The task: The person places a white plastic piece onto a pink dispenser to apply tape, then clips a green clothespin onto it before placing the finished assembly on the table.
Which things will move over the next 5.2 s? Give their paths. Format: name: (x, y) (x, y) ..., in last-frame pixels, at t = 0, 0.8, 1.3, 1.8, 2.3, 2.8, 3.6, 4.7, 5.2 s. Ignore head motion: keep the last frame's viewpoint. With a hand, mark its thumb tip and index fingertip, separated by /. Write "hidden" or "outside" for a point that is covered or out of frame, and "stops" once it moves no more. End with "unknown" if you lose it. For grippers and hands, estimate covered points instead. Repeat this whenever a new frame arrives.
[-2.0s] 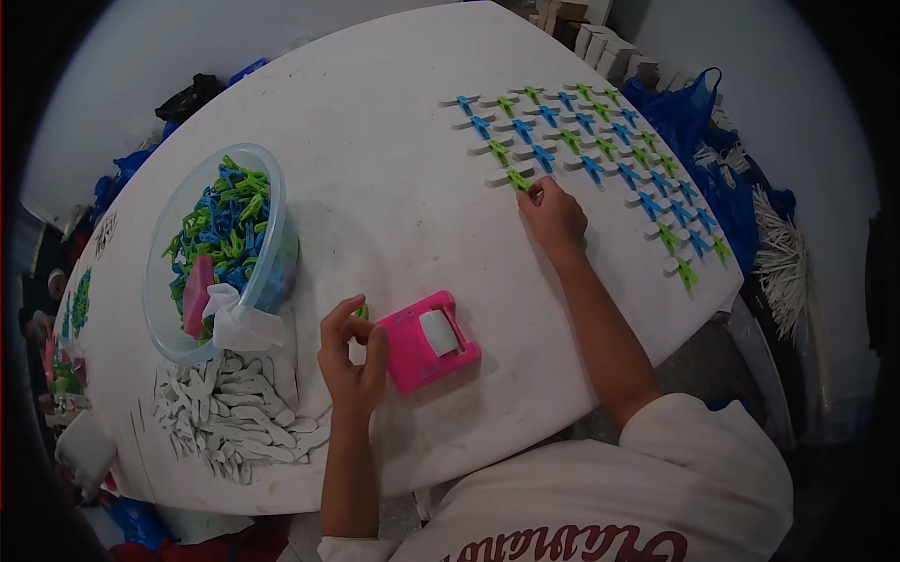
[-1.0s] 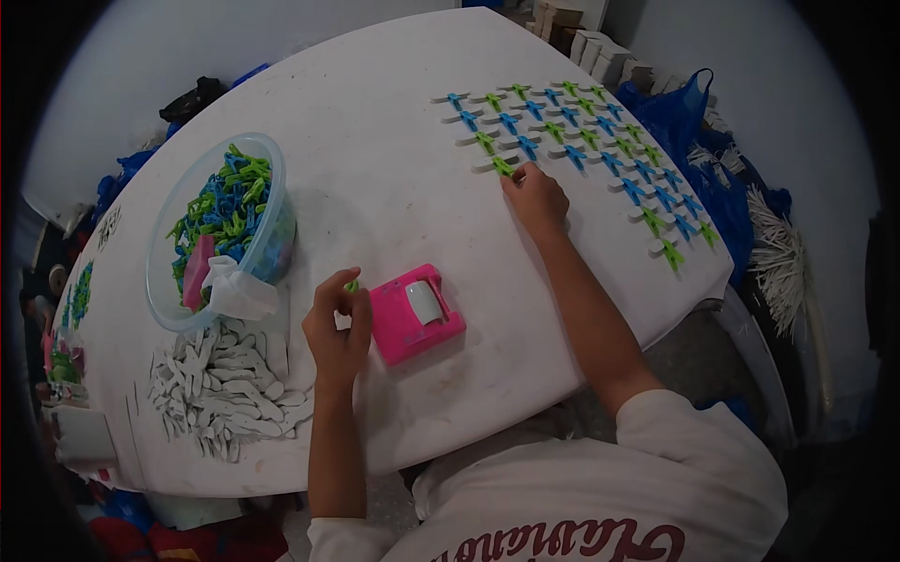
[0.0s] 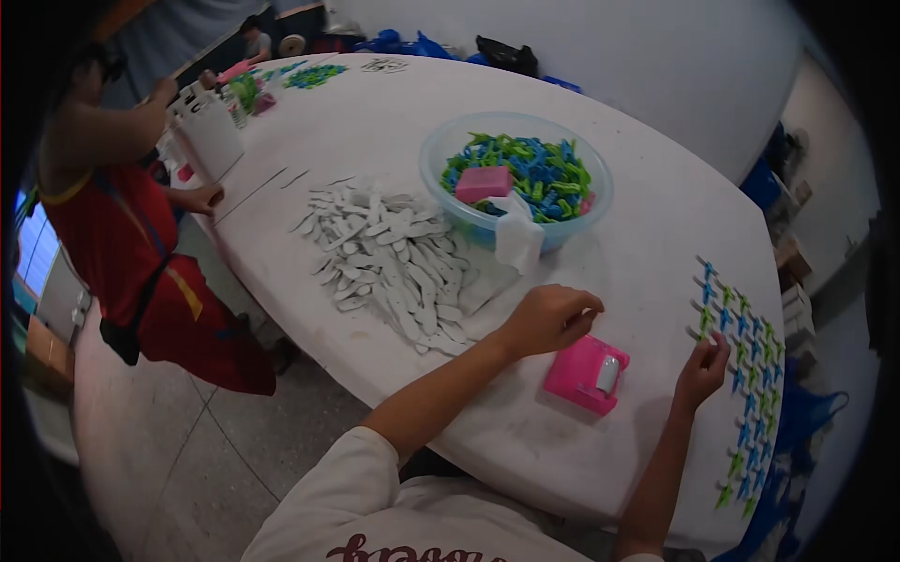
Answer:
white plastic piece: hidden hidden hidden hidden hidden hidden (407, 198) (618, 347) (619, 346)
left hand: (588, 319)/(595, 311) (540, 277)/(535, 270) (500, 263)/(495, 257) (467, 256)/(453, 237) (459, 250)/(445, 225) (441, 254)/(432, 223) (408, 199)/(405, 186) (608, 350)/(619, 321) (606, 345)/(621, 326)
right hand: (706, 339)/(713, 333) (676, 334)/(673, 339) (677, 339)/(674, 345) (674, 338)/(670, 345) (671, 337)/(668, 342) (670, 337)/(667, 342) (669, 336)/(666, 340) (630, 363)/(633, 358) (625, 362)/(629, 356)

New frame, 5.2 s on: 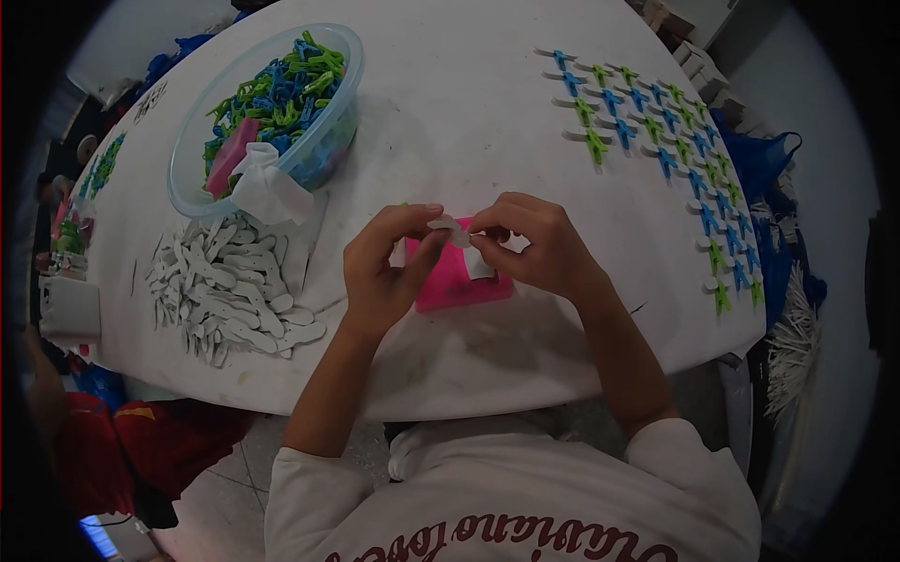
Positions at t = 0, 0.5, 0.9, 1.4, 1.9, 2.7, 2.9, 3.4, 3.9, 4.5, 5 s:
right hand: (480, 239)/(478, 230) (496, 212)/(498, 211) (495, 214)/(495, 210) (494, 214)/(498, 213) (492, 215)/(497, 214) (490, 215)/(495, 211) (493, 213)/(496, 210) (491, 216)/(493, 212) (491, 215)/(495, 211) (491, 231)/(479, 225) (501, 232)/(479, 226)

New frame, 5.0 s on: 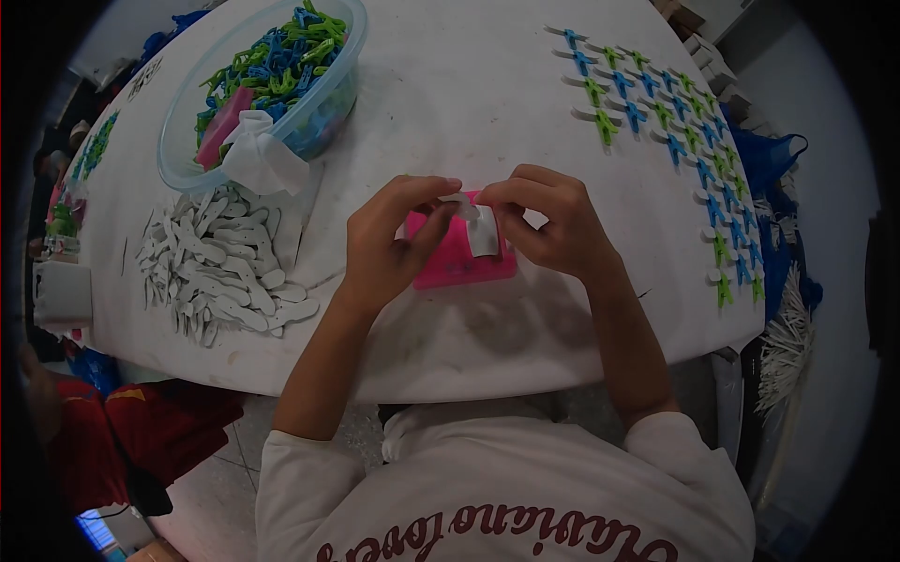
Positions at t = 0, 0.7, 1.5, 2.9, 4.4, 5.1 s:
white plastic piece: (463, 204) (465, 206) (464, 207) (461, 208) (477, 215) (480, 217)
left hand: (443, 209)/(449, 183) (447, 210)/(449, 186) (443, 216)/(445, 184) (444, 216)/(447, 190) (438, 226)/(454, 208) (439, 227)/(454, 212)
right hand: (509, 208)/(486, 201) (504, 212)/(485, 202) (506, 214)/(491, 207) (510, 215)/(489, 208) (510, 218)/(502, 213) (513, 216)/(505, 212)

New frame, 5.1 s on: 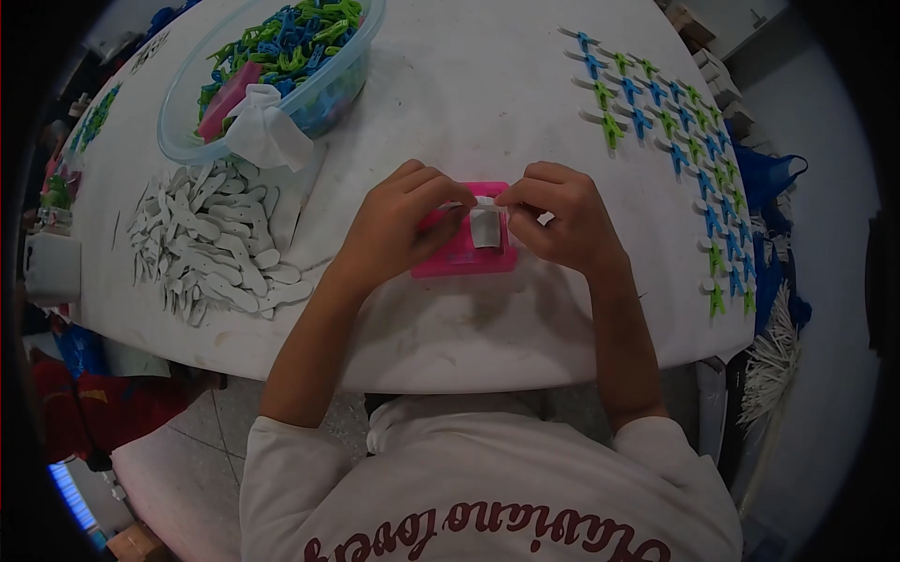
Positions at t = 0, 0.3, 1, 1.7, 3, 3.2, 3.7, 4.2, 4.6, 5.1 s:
right hand: (519, 209)/(511, 204) (516, 211)/(512, 205) (518, 211)/(519, 206) (517, 209)/(518, 205) (515, 205)/(514, 199) (515, 206)/(515, 198) (514, 205)/(514, 198) (516, 204)/(515, 198) (514, 211)/(498, 196) (515, 212)/(495, 196)

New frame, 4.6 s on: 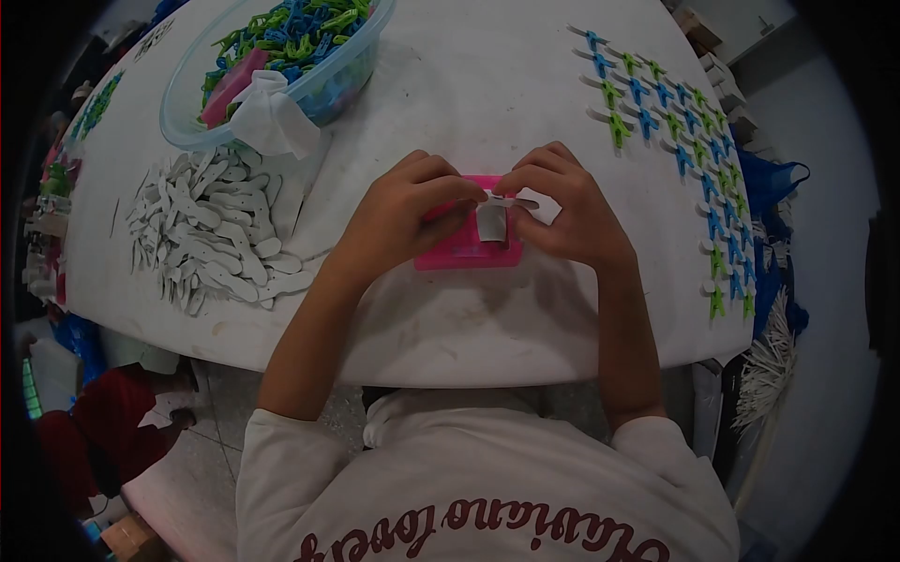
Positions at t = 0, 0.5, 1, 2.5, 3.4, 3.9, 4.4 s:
white plastic piece: (508, 202) (510, 201) (519, 199) (527, 201) (528, 190) (516, 187) (506, 190)
right hand: (522, 206)/(506, 190) (522, 207)/(502, 190) (521, 205)/(507, 190) (527, 205)/(513, 192) (528, 195)/(515, 160) (512, 194)/(512, 145) (509, 200)/(504, 154)

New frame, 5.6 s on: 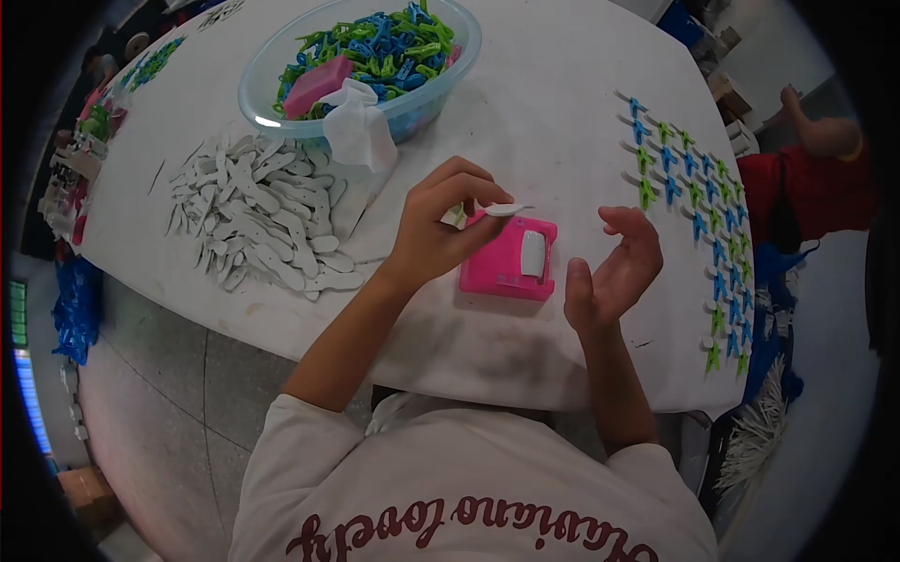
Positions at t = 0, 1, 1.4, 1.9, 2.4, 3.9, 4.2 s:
white plastic piece: (505, 209) (392, 122) (428, 135) (456, 162) (461, 168) (515, 206) (517, 208)
green clothespin: (454, 216) (455, 206) (525, 175) (563, 156) (593, 189) (557, 210) (558, 209)
left hand: (501, 218)/(502, 200) (397, 145)/(380, 125) (428, 158)/(419, 151) (458, 179)/(448, 179) (461, 176)/(458, 174) (504, 214)/(506, 206) (508, 215)/(509, 208)
right hand: (570, 254)/(619, 213) (476, 204)/(462, 191) (528, 187)/(527, 170) (535, 179)/(545, 153) (581, 205)/(594, 171) (568, 230)/(580, 210) (564, 235)/(583, 207)

